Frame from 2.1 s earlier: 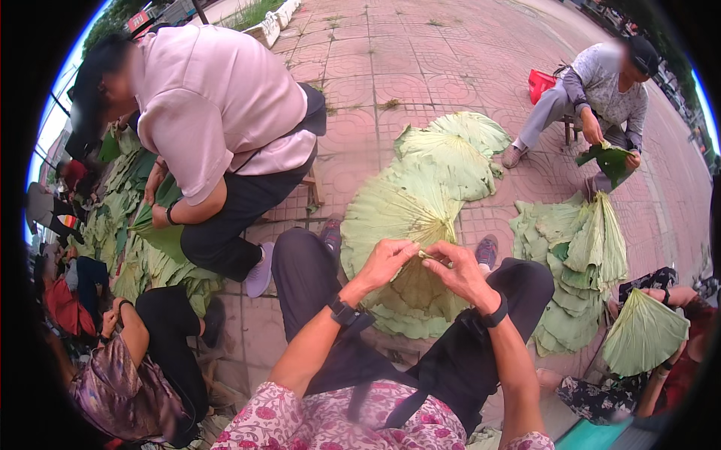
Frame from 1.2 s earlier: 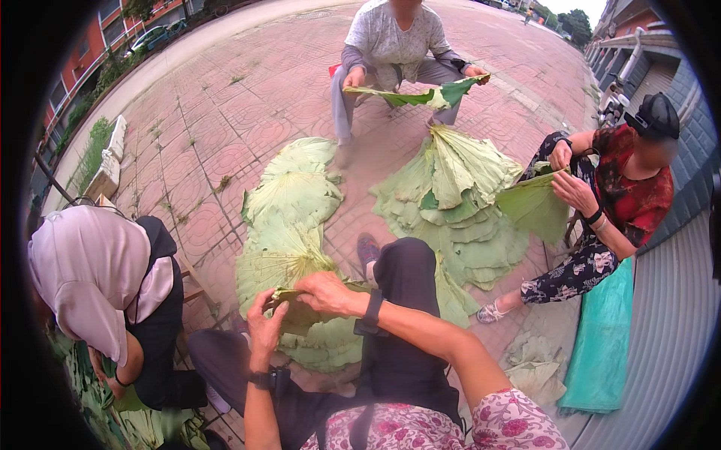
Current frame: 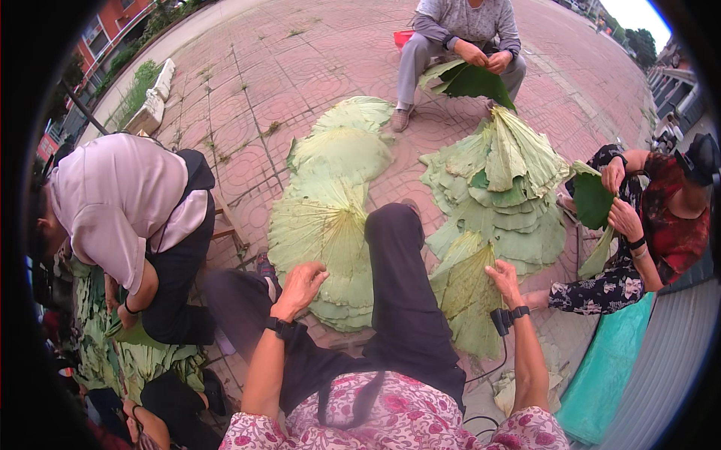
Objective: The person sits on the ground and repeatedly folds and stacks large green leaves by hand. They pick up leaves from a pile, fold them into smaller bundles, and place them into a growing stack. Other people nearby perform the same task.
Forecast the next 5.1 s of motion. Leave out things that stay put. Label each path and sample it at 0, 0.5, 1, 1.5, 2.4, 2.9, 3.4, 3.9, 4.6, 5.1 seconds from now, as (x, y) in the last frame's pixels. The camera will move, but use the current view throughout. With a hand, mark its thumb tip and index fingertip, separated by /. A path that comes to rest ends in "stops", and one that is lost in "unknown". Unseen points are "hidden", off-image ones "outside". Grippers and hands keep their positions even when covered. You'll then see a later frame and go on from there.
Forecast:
yellowish-green lotus leaf: (470, 297) (464, 276) hidden hidden hidden hidden hidden hidden hidden hidden
pale veined lotus leaf: (319, 240) (319, 240) (319, 240) (319, 240) (319, 240) (300, 232) (336, 291) (344, 274) (348, 288) (353, 289)
left hand: (326, 275)/(322, 272) (330, 278)/(325, 275) (318, 251)/(310, 246) (324, 259)/(322, 255) (336, 264)/(334, 251) (332, 249)/(328, 238) (320, 248)/(319, 230) (335, 256)/(328, 246) (334, 257)/(330, 250) (338, 254)/(334, 252)
right hand: (485, 269)/(485, 268) (471, 234)/(472, 229) (403, 214)/(400, 200) (391, 231)/(392, 223) (376, 220)/(381, 221) (354, 219)/(352, 207) (329, 251)/(329, 252) (351, 249)/(359, 248) (343, 255)/(345, 248) (350, 244)/(347, 233)

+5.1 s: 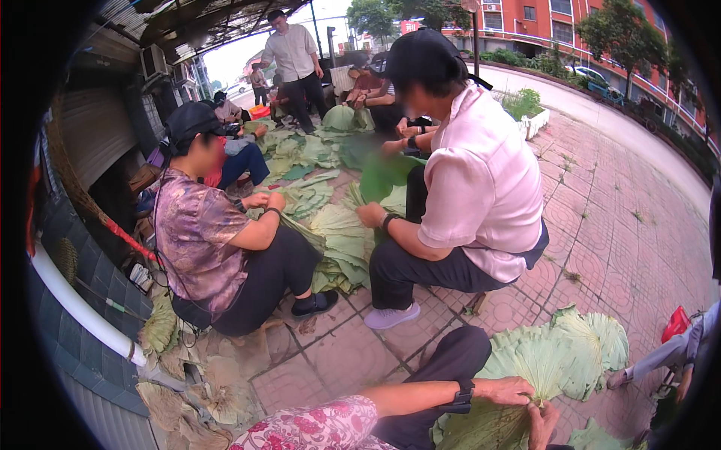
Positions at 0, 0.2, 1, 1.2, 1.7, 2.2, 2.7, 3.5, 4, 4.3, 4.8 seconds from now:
pale veined lotus leaf: (490, 427) (487, 424) (477, 443) (477, 434) (488, 446) (492, 430) (483, 437) (515, 416) (502, 426) (500, 425) (508, 424)
left hand: (525, 404)/(523, 399) (523, 405)/(521, 400) (525, 410)/(519, 405) (521, 404)/(515, 400) (518, 431)/(511, 425) (522, 414)/(521, 408) (524, 421)/(518, 415) (536, 387)/(530, 386) (516, 410)/(517, 403) (523, 399)/(523, 396) (523, 400)/(530, 397)
right hand: (529, 407)/(533, 398) (526, 409)/(533, 403) (525, 412)/(530, 413) (522, 406)/(527, 405) (521, 431)/(521, 430) (525, 418)/(528, 415) (531, 423)/(533, 420) (525, 409)/(530, 399) (518, 416)/(520, 415) (531, 411)/(531, 408) (525, 415)/(525, 412)

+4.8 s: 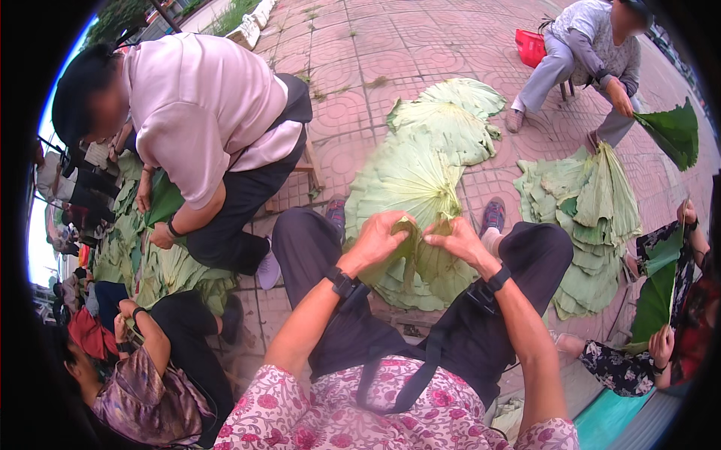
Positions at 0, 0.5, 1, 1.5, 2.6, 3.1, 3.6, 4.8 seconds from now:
pale veined lotus leaf: (421, 259) (425, 253) (415, 252) (401, 235) (415, 244) (404, 250) (415, 245) (547, 317)
left hand: (407, 234)/(411, 224) (390, 240)/(393, 230) (392, 237)/(392, 235) (356, 206)/(349, 209) (390, 229)/(383, 206) (402, 216)/(393, 213) (416, 231)/(417, 224) (391, 228)/(388, 221)
right hand: (428, 239)/(426, 235) (431, 232)/(434, 227) (429, 231)/(430, 224) (458, 231)/(460, 224) (434, 239)/(438, 227) (436, 258)/(432, 237) (421, 242)/(431, 234) (568, 309)/(573, 305)

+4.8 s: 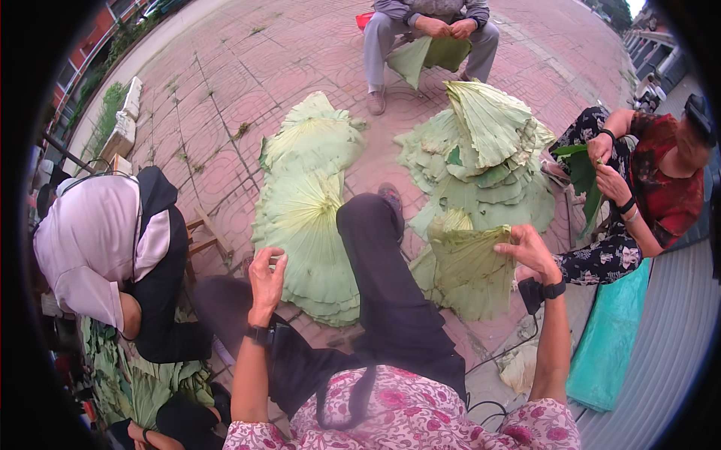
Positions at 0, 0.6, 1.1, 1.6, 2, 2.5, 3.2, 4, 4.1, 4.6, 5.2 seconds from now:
large green lotus leaf: (302, 231) (302, 231) (302, 231) (302, 231) (302, 231) (302, 231) (328, 273) (339, 244) (337, 244) (338, 281) (341, 291)
left hand: (284, 259)/(279, 254) (285, 257)/(283, 255) (288, 251)/(284, 249) (304, 260)/(304, 245) (301, 264)/(304, 249) (298, 249)/(302, 236) (305, 254)/(284, 243) (314, 257)/(303, 241) (311, 256)/(301, 242) (312, 252)/(307, 247) (316, 268)/(312, 267)
right hand: (496, 247)/(500, 240) (438, 172)/(438, 167) (331, 225)/(337, 221) (349, 216)/(350, 205) (351, 213)/(355, 202) (326, 205)/(330, 206) (305, 234)/(292, 231) (333, 238)/(331, 229) (332, 237)/(330, 229) (321, 251)/(322, 248) (323, 264)/(328, 260)

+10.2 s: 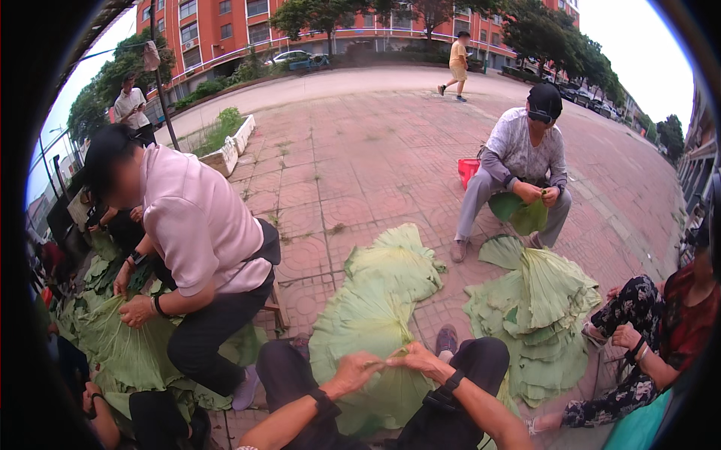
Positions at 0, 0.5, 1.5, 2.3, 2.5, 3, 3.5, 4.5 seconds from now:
large green lotus leaf: (383, 394) (391, 384) (422, 346) (406, 356) (388, 382) (371, 388) (372, 381) (378, 345)
left hand: (383, 366)/(381, 363) (378, 365)/(377, 360) (356, 383)/(357, 379) (358, 355)/(344, 358) (351, 346)/(339, 347) (371, 344)/(376, 361) (366, 343)/(370, 352) (356, 359)/(349, 354)
right hand: (387, 363)/(386, 361) (400, 353)/(402, 354) (460, 308)/(461, 310) (430, 329)/(425, 326) (408, 366)/(402, 363) (367, 373)/(361, 359) (374, 359)/(378, 348) (402, 335)/(404, 328)

